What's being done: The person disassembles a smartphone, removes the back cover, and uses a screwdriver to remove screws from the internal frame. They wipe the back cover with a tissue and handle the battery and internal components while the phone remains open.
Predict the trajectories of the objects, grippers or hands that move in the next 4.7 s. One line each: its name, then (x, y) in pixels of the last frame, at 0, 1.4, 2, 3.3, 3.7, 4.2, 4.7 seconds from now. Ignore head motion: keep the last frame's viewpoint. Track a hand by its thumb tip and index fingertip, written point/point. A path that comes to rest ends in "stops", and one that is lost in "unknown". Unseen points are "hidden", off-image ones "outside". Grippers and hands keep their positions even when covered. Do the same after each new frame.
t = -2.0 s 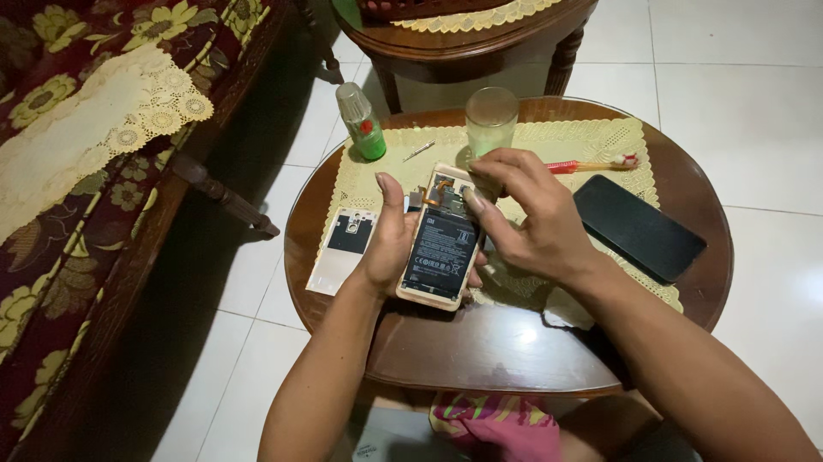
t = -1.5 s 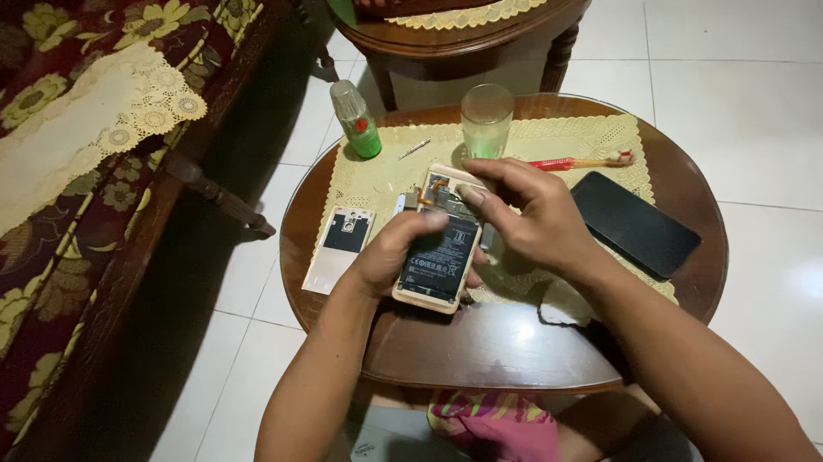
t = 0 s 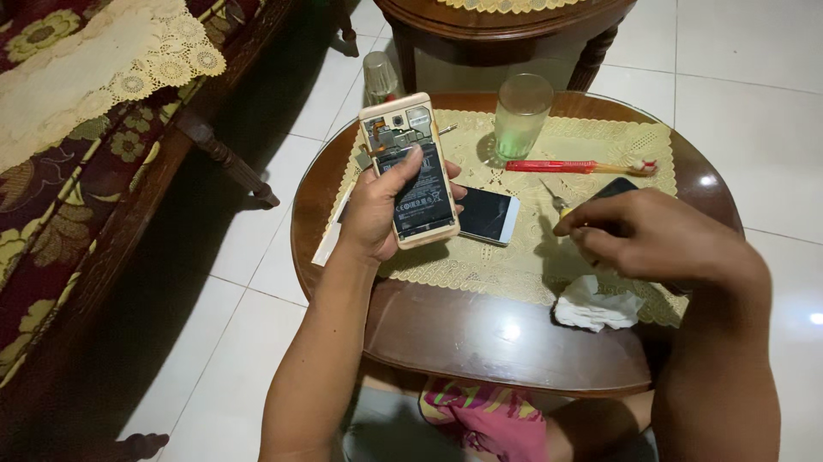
opened gold smartphone with exposed battery: (410, 171) (464, 212) (471, 218) (478, 229) stops
yellow and brown screwdriver: (564, 212) (619, 170) (633, 156) (624, 163) (604, 168) (606, 165) (599, 178)
thin metal screwdriver bit: (547, 189) (525, 192) (536, 185) (529, 191) (518, 193) (515, 193) (525, 193)
left hand: (415, 150)/(440, 154) (402, 150)/(502, 191) (416, 152)/(508, 193) (428, 158)/(518, 209) (429, 160)/(518, 207) (428, 156)/(519, 211) (436, 161)/(514, 211)
right hand: (578, 240)/(567, 228) (611, 178)/(612, 157) (613, 162)/(661, 120) (609, 163)/(654, 131) (590, 170)/(629, 133) (589, 168)/(631, 131) (571, 193)/(608, 148)

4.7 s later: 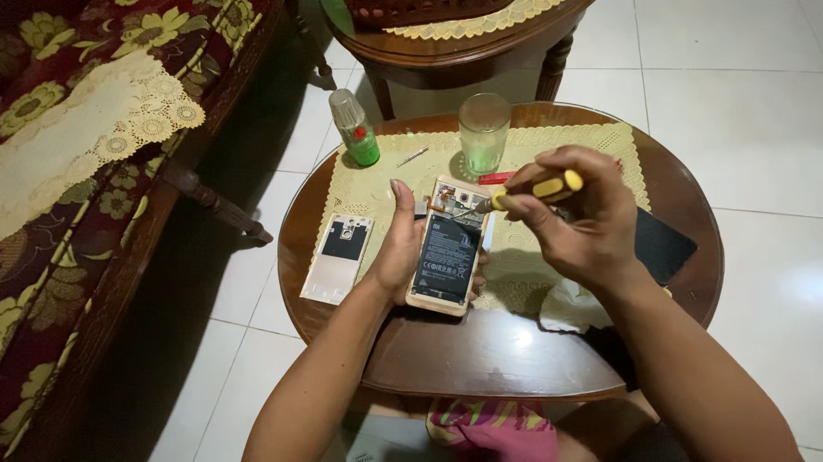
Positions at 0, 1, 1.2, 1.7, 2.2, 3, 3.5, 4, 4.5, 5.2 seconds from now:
opened gold smartphone with exposed battery: (450, 246) (452, 308) (455, 309) (459, 304) (475, 306) (474, 301) (455, 309) stops
yellow and brown screwdriver: (538, 190) (508, 223) (502, 225) (512, 222) (533, 197) (611, 155) (646, 145) (645, 138) (590, 141) (526, 158)
thin metal screwdriver bit: (473, 210) hidden hidden hidden hidden hidden hidden hidden (472, 158) (445, 125)
left hand: (396, 187)/(479, 225) (469, 306)/(483, 283) (478, 314)/(484, 276) (482, 318)/(458, 256) (496, 338)/(474, 265) (488, 340)/(475, 269) (577, 294)/(575, 285) (592, 288)/(586, 284) (470, 144)/(464, 113) (441, 120)/(447, 129)
right hand: (516, 207)/(540, 162) (484, 245)/(491, 186) (481, 247)/(486, 190) (493, 242)/(496, 193) (512, 202)/(527, 155) (613, 134)/(626, 97) (660, 120)/(672, 88) (666, 119)/(670, 90) (607, 130)/(620, 114) (532, 166)/(545, 158)

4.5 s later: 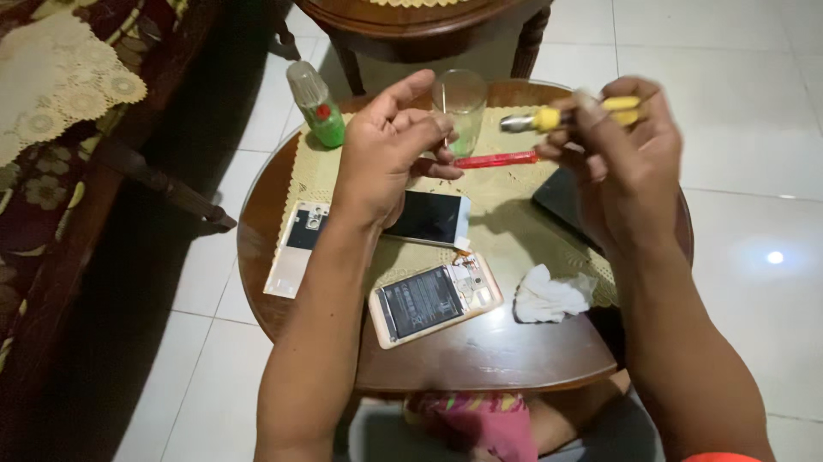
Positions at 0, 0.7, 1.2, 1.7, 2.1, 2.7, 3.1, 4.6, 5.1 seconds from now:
yellow and brown screwdriver: (571, 117) (504, 136) (494, 144) (519, 130) (541, 131) (458, 198) (461, 192) (456, 203) (456, 205)
thin metal screwdriver bit: (447, 136) (417, 99) (419, 104) (431, 112) (485, 200) (449, 251) (456, 251) (452, 256) (453, 258)
left hand: (445, 120)/(438, 87) (414, 94)/(420, 104) (419, 97)/(431, 108) (447, 114)/(455, 116) (486, 208)/(489, 202) (445, 257)/(442, 248) (452, 262)/(444, 252) (450, 269)/(447, 257) (448, 269)/(443, 256)
right hand: (588, 105)/(602, 88) (510, 145)/(524, 136) (488, 155)/(502, 146) (526, 130)/(550, 97) (527, 136)/(579, 72) (463, 196)/(459, 154) (459, 192)/(459, 146) (453, 203)/(450, 164) (452, 207)/(453, 165)

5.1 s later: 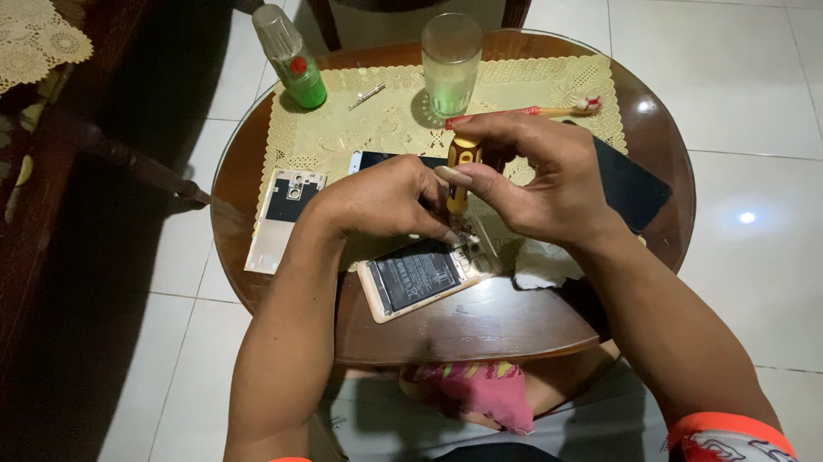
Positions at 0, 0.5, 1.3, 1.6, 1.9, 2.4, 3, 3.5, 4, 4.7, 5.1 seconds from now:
opened gold smartphone with exposed battery: (428, 271) (428, 272) (432, 268) (427, 272) (429, 272) (438, 264) (454, 268) (446, 273) stops
yellow and brown screwdriver: (460, 175) (461, 175) (491, 192) (484, 201) (483, 204) (573, 199) (593, 246) (553, 234) (546, 227) stops
thin metal screwdriver bit: (457, 232) (457, 233) hidden hidden hidden (498, 244) (508, 257) (487, 256) stops
left hand: (450, 244)/(444, 231) (448, 244)/(441, 232) (421, 273)/(413, 240) (434, 308)/(416, 264) (437, 309)/(420, 262) (433, 301)/(427, 252) (443, 304)/(437, 262) (444, 309)/(437, 267) stops
right hand: (458, 177)/(460, 128) (461, 177)/(463, 130) (470, 234)/(506, 149) (470, 248)/(508, 159) (472, 247)/(509, 165) (523, 246)/(636, 167) (528, 268)/(677, 227) (503, 267)/(615, 216) (499, 258)/(608, 202) (497, 259)/(598, 200) (496, 261)/(592, 204)

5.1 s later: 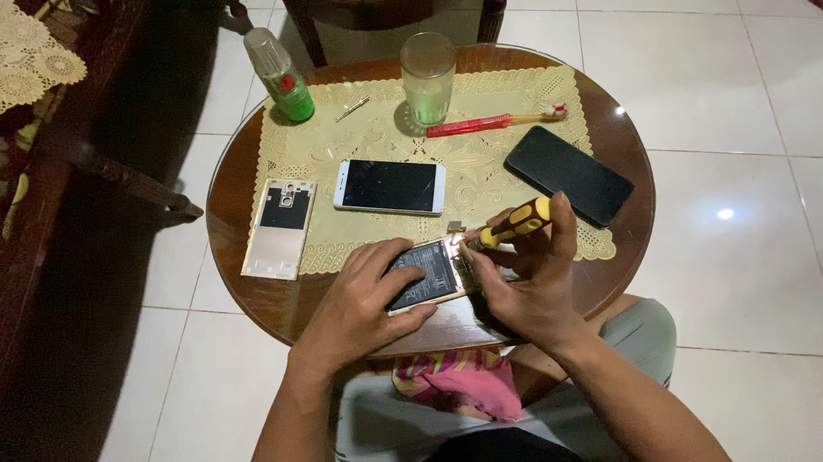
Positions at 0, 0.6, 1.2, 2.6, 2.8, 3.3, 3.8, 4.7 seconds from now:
yellow and brown screwdriver: (513, 223) (466, 212) (456, 215) (436, 212) (447, 212) (451, 205) (454, 206) (488, 170)
left hand: (428, 309)/(417, 273) (431, 307)/(420, 273) (428, 305)/(416, 270) (435, 244)/(451, 223) (451, 244)/(456, 208) (444, 247)/(459, 218) (446, 243)/(462, 227) (453, 234)/(460, 202)
right hand: (473, 259)/(553, 201) (457, 257)/(472, 180) (437, 237)/(449, 195) (437, 225)/(426, 189) (421, 234)/(419, 184) (438, 208)/(435, 170) (436, 226)/(439, 180) (474, 192)/(494, 123)

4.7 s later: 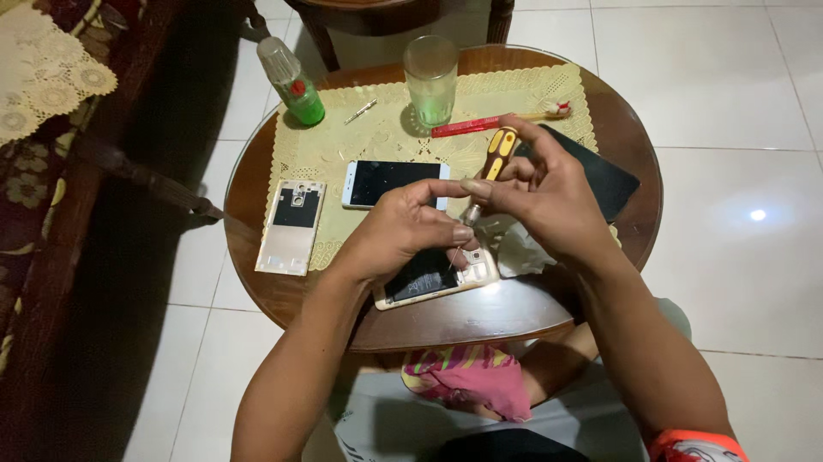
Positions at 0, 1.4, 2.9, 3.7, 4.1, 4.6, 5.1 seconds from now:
yellow and brown screwdriver: (492, 167) (520, 155) (502, 216) (522, 204) (504, 201) (473, 172) hidden
thin metal screwdriver bit: (460, 243) (456, 205) (473, 144) (505, 124) (406, 109) (296, 93) (358, 117)
left hand: (459, 231)/(466, 199) (448, 202)/(448, 200) (469, 144)/(482, 146) (514, 114)/(517, 122) (392, 51)/(411, 56) (279, 57)/(288, 61) (336, 85)/(337, 79)
right hand: (478, 188)/(499, 120) (505, 167)/(525, 119) (517, 191)/(493, 244) (548, 178)/(501, 206) (495, 203)/(490, 216) (465, 179)/(492, 181) (439, 140)/(438, 121)

